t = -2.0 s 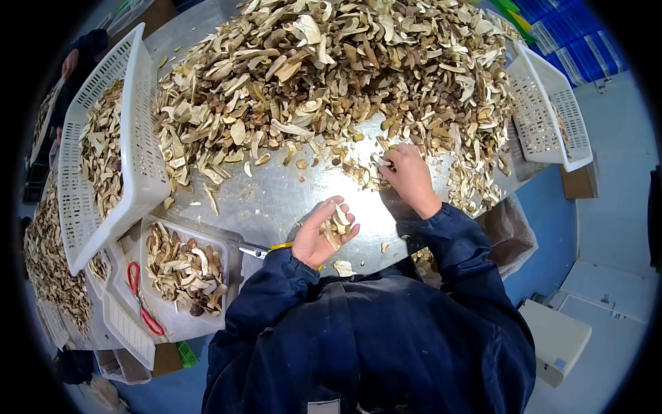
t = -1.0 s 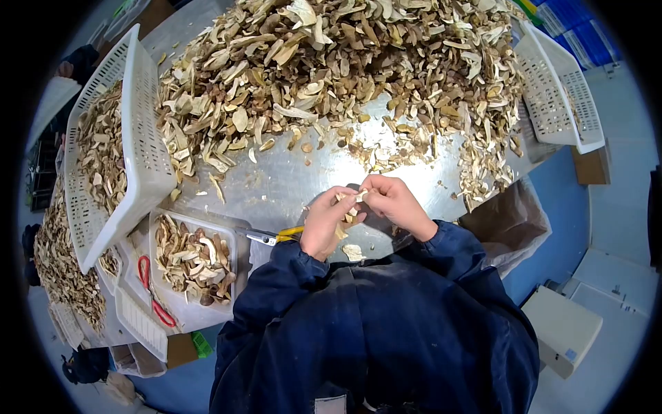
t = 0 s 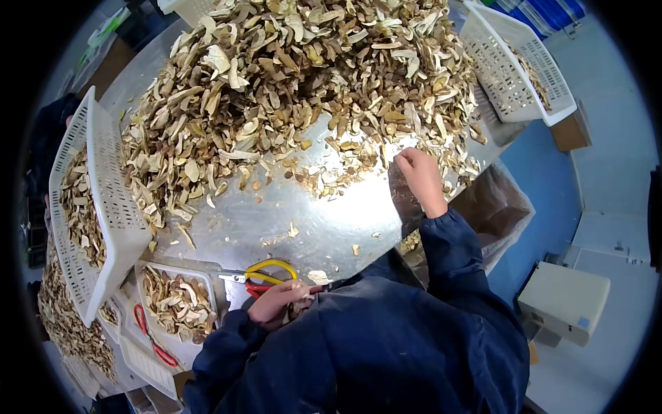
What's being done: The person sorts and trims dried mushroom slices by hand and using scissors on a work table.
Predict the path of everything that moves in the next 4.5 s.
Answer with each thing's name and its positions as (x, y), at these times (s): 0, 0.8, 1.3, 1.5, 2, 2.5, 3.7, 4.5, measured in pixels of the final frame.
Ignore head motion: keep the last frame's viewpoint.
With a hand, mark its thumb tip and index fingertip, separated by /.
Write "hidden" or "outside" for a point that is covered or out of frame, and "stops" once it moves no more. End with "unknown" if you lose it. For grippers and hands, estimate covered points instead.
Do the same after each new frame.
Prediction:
handful of dried mushroom slices: (297, 303) (306, 240) (297, 253) (293, 257) (286, 251) (300, 259) (325, 218) (329, 226)
left hand: (304, 288)/(307, 295) (312, 224)/(314, 214) (293, 233)/(296, 230) (288, 237)/(294, 233) (277, 234)/(291, 222) (291, 239)/(302, 234) (312, 204)/(322, 183) (317, 206)/(331, 188)
right hand: (400, 157)/(401, 160) (328, 225)/(326, 228) (378, 175)/(378, 171) (328, 173)/(330, 171) (300, 203)/(301, 180) (358, 180)/(359, 160) (356, 179)/(354, 161) (353, 194)/(342, 193)

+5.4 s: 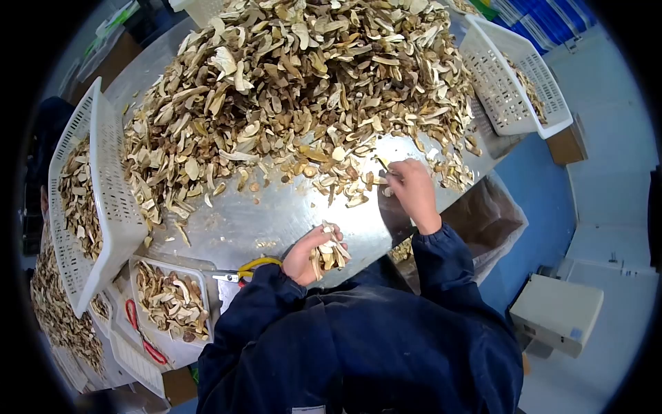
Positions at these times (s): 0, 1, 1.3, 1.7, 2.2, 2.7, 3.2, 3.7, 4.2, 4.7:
scissors with red and yellow handles: (241, 274) (241, 274) (241, 274) (241, 274) (241, 274) (243, 278) (295, 273) (309, 278) (313, 274) (307, 287)
handful of dried mushroom slices: (329, 253) (322, 239) (275, 270) (146, 337) hidden hidden hidden hidden hidden hidden
long pale mushroom slice: hidden (294, 204) (291, 203) (282, 195) (236, 272) (220, 300) (214, 300) (231, 290) (240, 291) (245, 310)
left hand: (327, 234)/(335, 229) (324, 234)/(331, 218) (275, 262)/(281, 249) (144, 331)/(137, 323) (201, 309)/(182, 287) (224, 303)/(235, 296) (218, 300)/(230, 296) (236, 284)/(239, 290) (242, 285)/(257, 294) (250, 299)/(268, 301)
right hand: (391, 177)/(393, 170) (338, 212)/(335, 205) (303, 212)/(308, 202) (299, 202)/(300, 191) (254, 267)/(245, 258) (260, 290)/(238, 269) (287, 302)/(277, 265) (308, 312)/(303, 269) (314, 305)/(305, 264) (306, 311)/(299, 282)

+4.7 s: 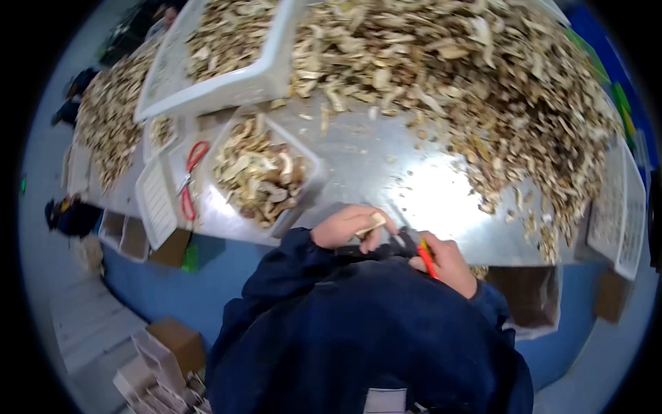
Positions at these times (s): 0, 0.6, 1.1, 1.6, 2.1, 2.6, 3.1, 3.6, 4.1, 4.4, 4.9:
scissors with red and yellow handles: (418, 245) (427, 225) (430, 233) (449, 251) (495, 259) (492, 247) (488, 260) (482, 257) stops
small pale mushroom slice: hidden hidden (383, 200) (434, 206) hidden hidden hidden hidden hidden hidden hidden
broad white mushroom slice: hidden hidden hidden (498, 164) (498, 164) (492, 181) (482, 216) (454, 149) hidden hidden hidden
left hand: (379, 218)/(390, 232) (252, 189)/(245, 186) (398, 204)/(400, 203) (441, 207)/(443, 208) (501, 173)/(504, 160) (504, 189)/(510, 188) (492, 224)/(486, 231) (468, 167)/(465, 160) (486, 164)/(486, 165) (487, 173)/(490, 170) (479, 182)/(478, 175)
right hand: (409, 264)/(417, 237) (412, 244)/(418, 221) (419, 259)/(434, 218) (442, 262)/(450, 252) (508, 260)/(489, 247) (494, 255)/(492, 242) (484, 273)/(498, 259) (480, 265)/(480, 257) (481, 261)/(480, 254) stops

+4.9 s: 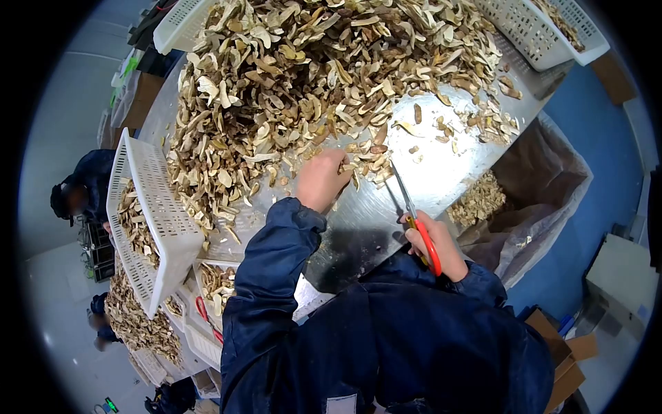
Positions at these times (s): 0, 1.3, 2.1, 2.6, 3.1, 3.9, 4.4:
scissors with red and yellow handles: (416, 218) (416, 218) (413, 223) (409, 226) (410, 233) (398, 233) (396, 236)
bunch of dried mushroom pieces: (344, 168) (347, 150) (341, 183) (361, 195) (340, 216) (350, 214) (347, 215)
left hand: (348, 167)/(342, 163) (354, 154)/(352, 141) (348, 178)/(347, 168) (359, 188)/(361, 181) (345, 195)/(353, 188) (358, 200)/(360, 198) (356, 204)/(357, 202)
right hand: (405, 232)/(406, 224) (404, 230)/(404, 222) (400, 244)/(411, 213) (395, 242)/(405, 216) (402, 252)/(405, 224) (386, 257)/(394, 231) (389, 254)/(401, 220)

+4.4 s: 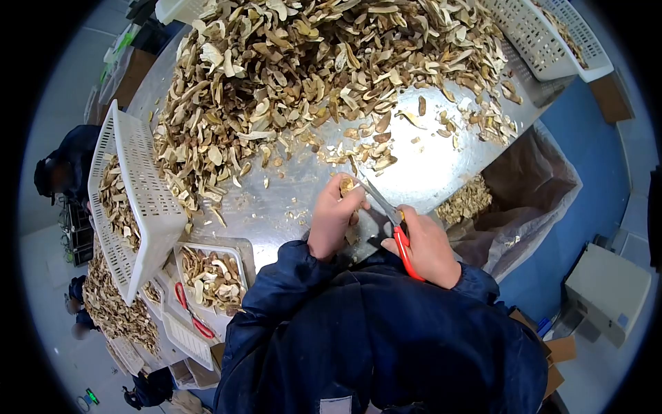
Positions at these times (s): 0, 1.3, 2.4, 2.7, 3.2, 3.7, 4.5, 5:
scissors with red and yellow handles: (396, 225) (427, 203) (424, 182) (435, 198) (437, 195) (447, 197) (432, 200) (423, 207)
bunch of dried mushroom pieces: (349, 200) (332, 182) hidden hidden hidden hidden hidden hidden
small bunch of mushroom slices: hidden hidden hidden hidden (355, 149) (375, 125) (374, 133) (387, 154)
left hand: (359, 188)/(360, 187) (333, 165)/(347, 156) (207, 241)/(195, 227) (370, 160)/(373, 146) (357, 138)/(361, 141) (391, 126)/(391, 121) (373, 124)/(381, 123) (398, 155)/(396, 149)
right hand: (388, 243)/(402, 209) (416, 214)/(422, 207) (416, 190)/(411, 183) (424, 205)/(418, 192) (427, 200)/(420, 189) (435, 203)/(432, 192) (416, 215)/(429, 193) (406, 224)/(421, 188)

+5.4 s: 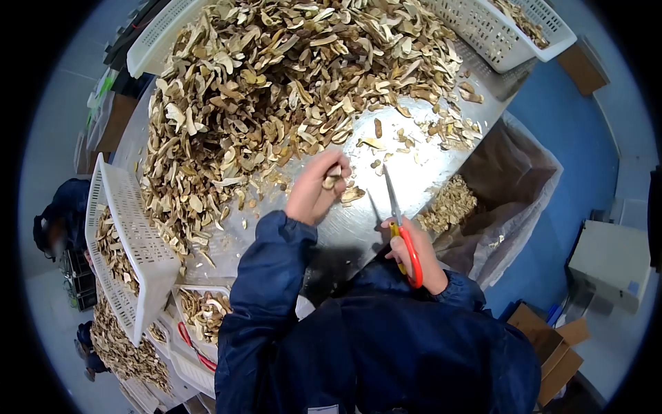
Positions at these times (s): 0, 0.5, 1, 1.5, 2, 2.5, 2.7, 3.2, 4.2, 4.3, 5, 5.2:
scissors with red and yellow handles: (399, 226) (413, 221) (391, 228) (397, 222) (398, 222) (389, 232) (385, 238) (397, 228) (390, 227) (390, 227) (416, 223) (420, 219)
small bunch of mushroom slices: (332, 176) (358, 145) (346, 177) (328, 171) (334, 163) (340, 196) (342, 208) (303, 181) (344, 188) (346, 194) hidden hidden
left hand: (345, 155)/(347, 160) (365, 148)/(365, 139) (349, 170)/(348, 163) (334, 150)/(337, 149) (343, 165)/(338, 164) (342, 190)/(348, 198) (343, 209)/(342, 216) (307, 164)/(315, 157) (354, 178)/(356, 173) (359, 182)/(358, 177) (378, 127)/(368, 120) (376, 135)/(379, 131)
right hand: (388, 239)/(386, 229) (403, 229)/(399, 218) (377, 248)/(387, 219) (386, 237)/(385, 229) (389, 235)/(388, 227) (377, 249)/(386, 219) (375, 256)/(384, 235) (392, 241)/(388, 232) (376, 243)/(386, 219) (375, 243)/(384, 221) (410, 229)/(401, 226) (413, 225)/(405, 221)

